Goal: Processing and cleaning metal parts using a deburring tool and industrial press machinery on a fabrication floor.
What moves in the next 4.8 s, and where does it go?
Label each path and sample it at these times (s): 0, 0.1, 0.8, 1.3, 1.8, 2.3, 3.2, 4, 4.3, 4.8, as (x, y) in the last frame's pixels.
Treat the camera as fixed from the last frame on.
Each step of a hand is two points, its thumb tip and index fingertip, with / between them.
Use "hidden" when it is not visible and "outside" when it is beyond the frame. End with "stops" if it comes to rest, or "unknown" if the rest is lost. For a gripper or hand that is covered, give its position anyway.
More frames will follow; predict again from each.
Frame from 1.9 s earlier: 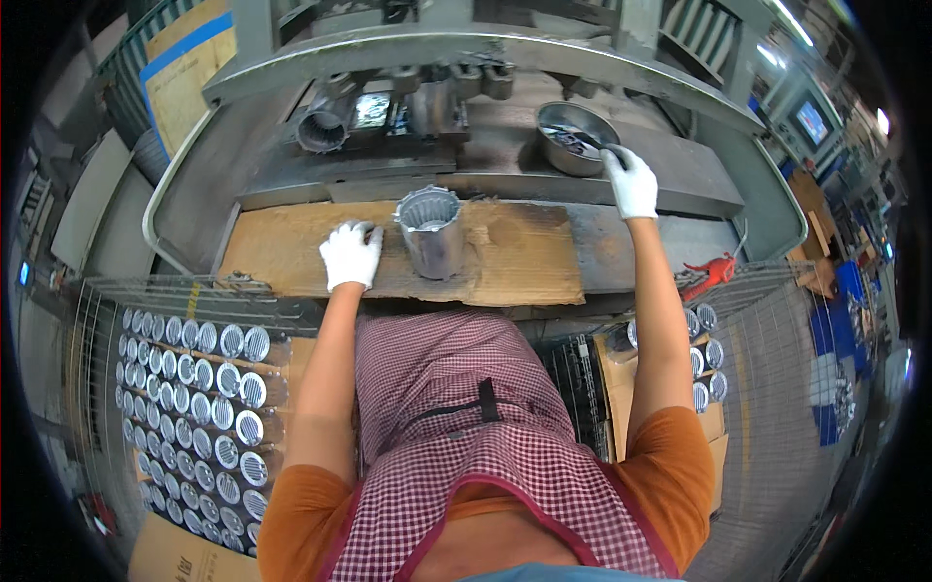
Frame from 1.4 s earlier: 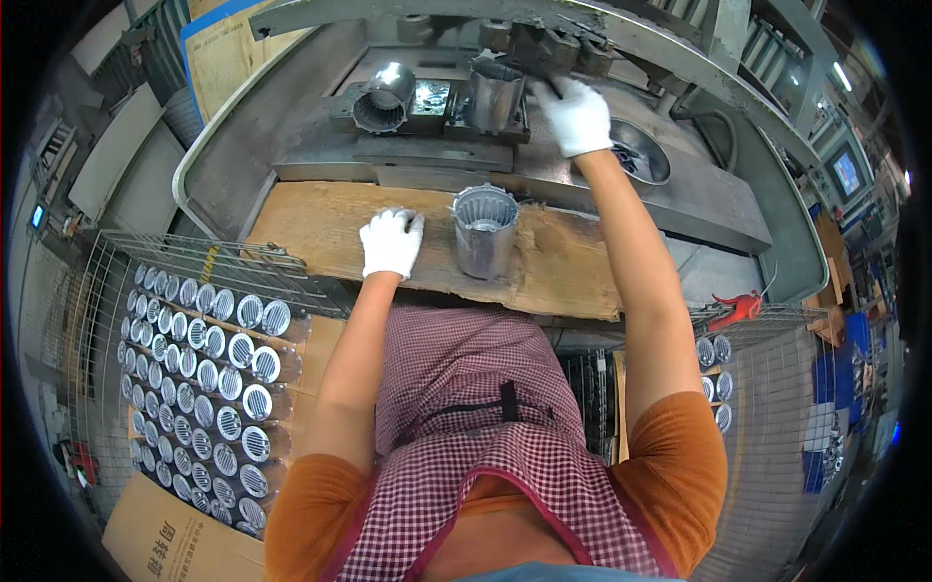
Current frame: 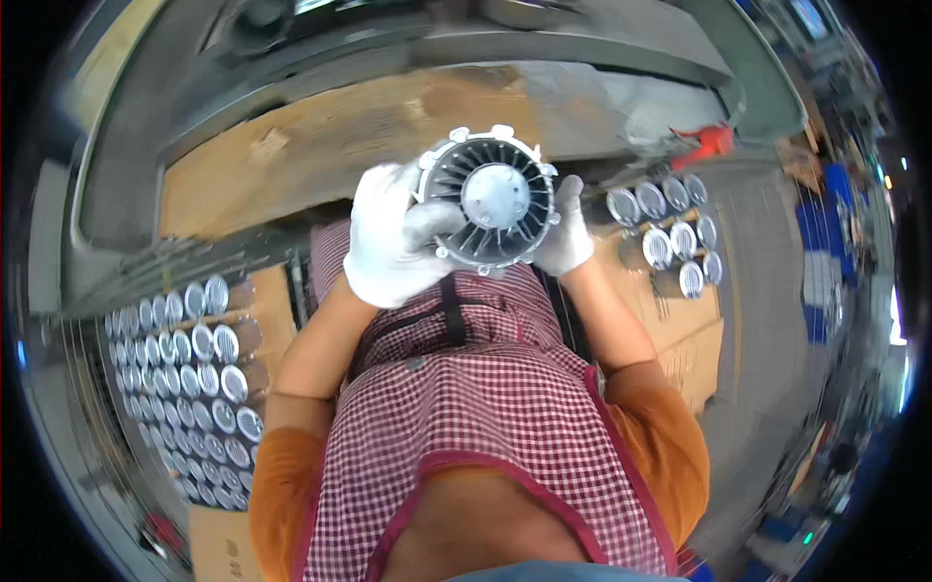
finned cylindrical metal housing: (486, 199) (532, 228) (653, 286) hidden hidden hidden hidden (690, 305) stops
finned cylindrical metal housing: hidden hidden hidden hidden hidden hidden (281, 393) (206, 145) (207, 144) (215, 148)
left hand: (469, 258)/(457, 213) (490, 301)/(494, 189) (371, 136)/(344, 109) (395, 178)/(379, 159) (327, 419)/(330, 419) (352, 507)/(347, 507) (293, 391)/(264, 373) (239, 133)/(187, 151) (234, 138)/(178, 169) (225, 157)/(214, 170)
right hand: (572, 168)/(497, 148) (595, 196)/(517, 176) (641, 290)/(667, 269) (671, 119)/(686, 100) (656, 87)/(657, 88) (599, 79)/(605, 75) (607, 70)/(616, 65) (656, 105)/(659, 119) stops

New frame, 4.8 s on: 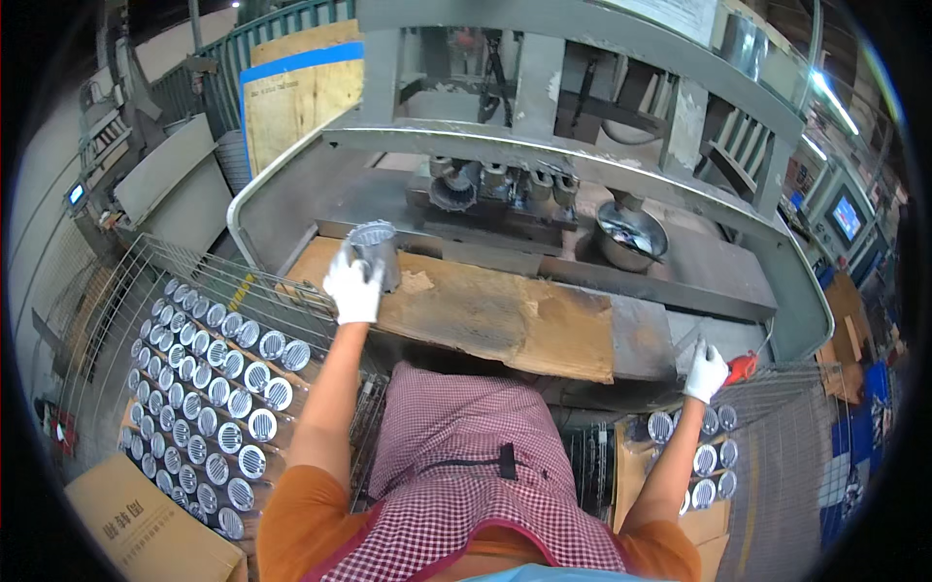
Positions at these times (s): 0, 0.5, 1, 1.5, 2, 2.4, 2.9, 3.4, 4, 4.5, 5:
left hand: (376, 265)/(361, 267) (386, 245)/(375, 246) (433, 275)/(428, 247) (430, 280)/(421, 249) (430, 280)/(422, 252) (429, 281)/(421, 255) (436, 283)/(430, 261) (448, 290)/(435, 270) (449, 293)/(439, 278) (444, 285)/(434, 267) (444, 291)/(437, 285)
right hand: (703, 340)/(703, 357) (703, 339)/(704, 353) (693, 338)/(692, 351) (696, 335)/(695, 340) (692, 332)/(690, 351) (690, 332)/(689, 350) (693, 336)/(692, 349) (705, 342)/(707, 351) (648, 324)/(657, 313) (526, 320)/(527, 323) (520, 322)/(523, 325)

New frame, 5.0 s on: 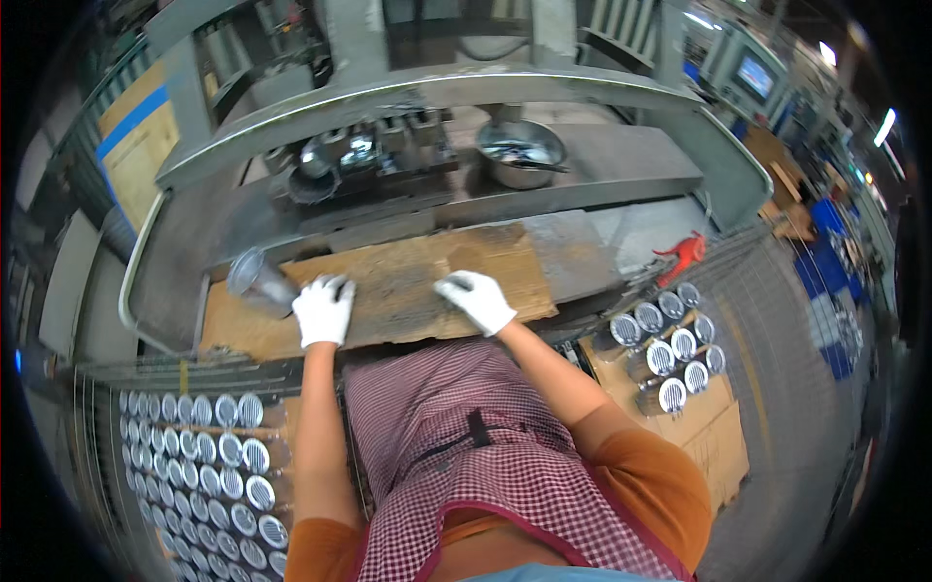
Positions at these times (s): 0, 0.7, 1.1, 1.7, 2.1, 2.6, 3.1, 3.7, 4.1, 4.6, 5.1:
finned cylindrical metal housing: (425, 144) (425, 144) (425, 144) (415, 133) (416, 182) (406, 278) stops
finned cylindrical metal housing: (313, 176) (313, 176) (313, 176) (313, 176) (313, 176) (264, 188) (375, 146) stops
finned cylindrical metal housing: (262, 282) (262, 282) (262, 282) (262, 282) (262, 282) (262, 282) (262, 282) (269, 289) (263, 275) (272, 176) (269, 189)
left hand: (349, 285)/(341, 281) (347, 285)/(339, 281) (350, 284)/(342, 281) (351, 284)/(342, 282) (349, 237)/(336, 229) (295, 175)/(285, 190) (384, 160)/(374, 152) (273, 244)/(256, 264) (231, 246)/(244, 258) (298, 174)/(284, 182) (315, 190)/(287, 197)
right hand: (436, 287)/(442, 286) (431, 292)/(438, 289) (436, 294)/(442, 290) (419, 132)/(431, 124) (409, 170)/(417, 166) (412, 268)/(418, 242) (379, 191)/(403, 178) (378, 178)/(399, 169) (477, 215)/(488, 211) (602, 272)/(606, 268) (686, 243)/(719, 252)

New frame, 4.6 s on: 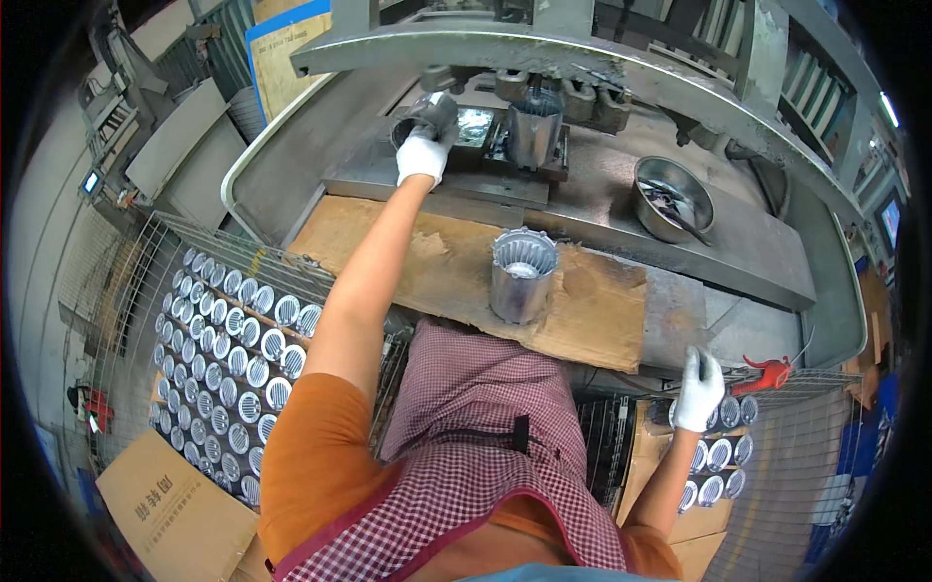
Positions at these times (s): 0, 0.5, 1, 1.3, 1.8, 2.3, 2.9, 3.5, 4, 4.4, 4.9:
finned cylindrical metal housing: (521, 275) (521, 275) (586, 291) (590, 305) (573, 308) (573, 312) (561, 305) (541, 274) (503, 266) stops
red air blow gun: (767, 375) (771, 373) (671, 353) (632, 364) (614, 359) (604, 360) (597, 354) (678, 342) (776, 364) (767, 374) (767, 374)
slim dark metal hand tool: (687, 228) (687, 228) (687, 228) (687, 228) (687, 228) (687, 228) (687, 228) (687, 228) (687, 228) (687, 228) (587, 132)
left hand: (452, 128)/(435, 130) (465, 151)/(433, 145) (591, 315)/(602, 268) (595, 326)/(615, 290) (570, 331)/(584, 290) (571, 331)/(583, 294) (564, 327)/(557, 288) (557, 299)/(540, 254) (447, 232)/(423, 201) (428, 232)/(417, 219) (432, 235)/(428, 228)
right hand: (692, 353)/(697, 350) (773, 362)/(795, 387) (663, 366)/(672, 356) (612, 371)/(634, 357) (593, 371)/(620, 368) (583, 375)/(613, 372) (574, 371)/(604, 366) (659, 354)/(671, 340) (767, 349)/(787, 366) (701, 241)/(723, 231) (590, 150)/(599, 136)

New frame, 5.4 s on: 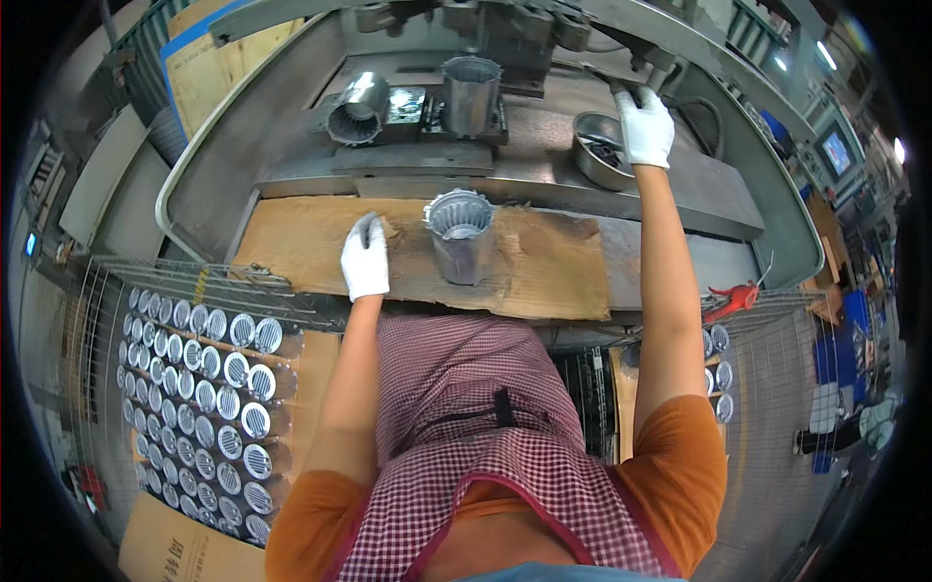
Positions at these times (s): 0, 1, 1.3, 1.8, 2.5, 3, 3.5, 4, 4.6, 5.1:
finned cylindrical metal housing: (460, 236) (513, 279) (555, 332) (591, 384) (712, 452) (723, 438) hidden hidden hidden hidden
slim dark metal hand tool: (607, 79) (632, 171) (632, 171) (632, 171) (632, 171) (632, 171) hidden hidden hidden hidden
left hand: (374, 222)/(371, 217) (507, 318)/(492, 289) (549, 390)/(537, 355) (518, 317)/(508, 259) (449, 246)/(434, 225) (446, 246)/(433, 232) (475, 275)/(465, 256) (344, 438)/(339, 435) (327, 574)/(319, 572) outside
right hand: (616, 86)/(624, 92) (631, 254)/(648, 236) (607, 309)/(594, 297) (617, 380)/(594, 368) (711, 444)/(725, 443) (718, 438)/(725, 435) (709, 296)/(719, 282) (703, 248)/(713, 249) (680, 274)/(701, 269) (686, 266)/(706, 267)

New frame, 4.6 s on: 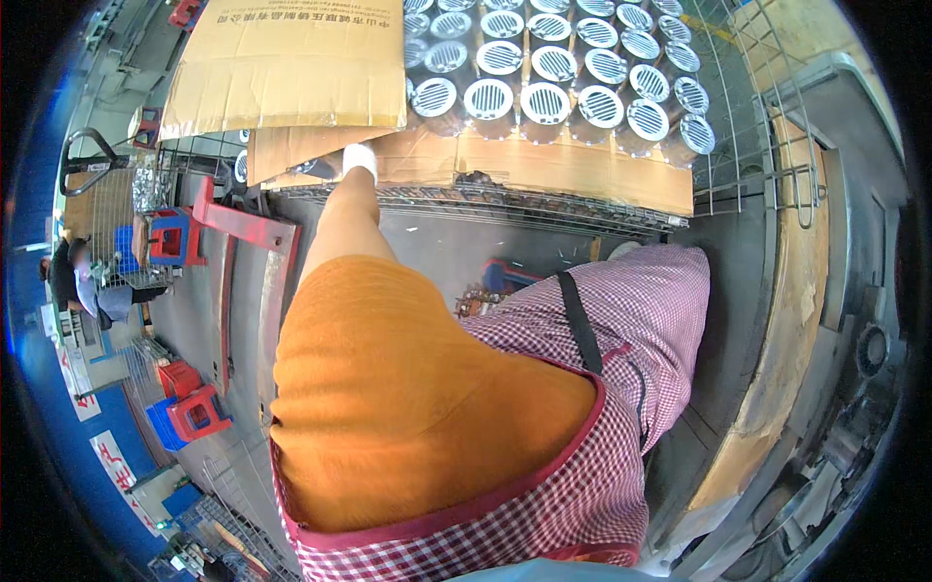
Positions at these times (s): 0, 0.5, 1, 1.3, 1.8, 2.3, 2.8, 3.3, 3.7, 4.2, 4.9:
finned cylindrical metal housing: hidden hidden (428, 191) (728, 234) (830, 233) (840, 251) (839, 255) (831, 256) stops
printed flattened cardboard box: (291, 61) (291, 61) (291, 61) (291, 61) (291, 61) (291, 61) (291, 61) (291, 61) (281, 49) (273, 13) (259, 34)
left hand: (366, 169)/(365, 159) (347, 172)/(344, 156) (447, 200)/(441, 194) (734, 266)/(757, 214) (830, 278)/(831, 198) (829, 295)/(830, 204) (826, 299)/(831, 210) (757, 291)/(759, 241) (359, 104)/(347, 141) (364, 24)/(358, 39) (309, 66)/(295, 79)
right hand: (667, 549)/(661, 565) (670, 553)/(658, 567) (667, 552)/(653, 566) (684, 558)/(671, 564) (682, 564)/(675, 566) (685, 569)/(681, 574) (681, 576)/(678, 578) (683, 571)/(683, 573) (704, 552)/(704, 555) (714, 537)/(715, 542) (713, 534)/(714, 543)

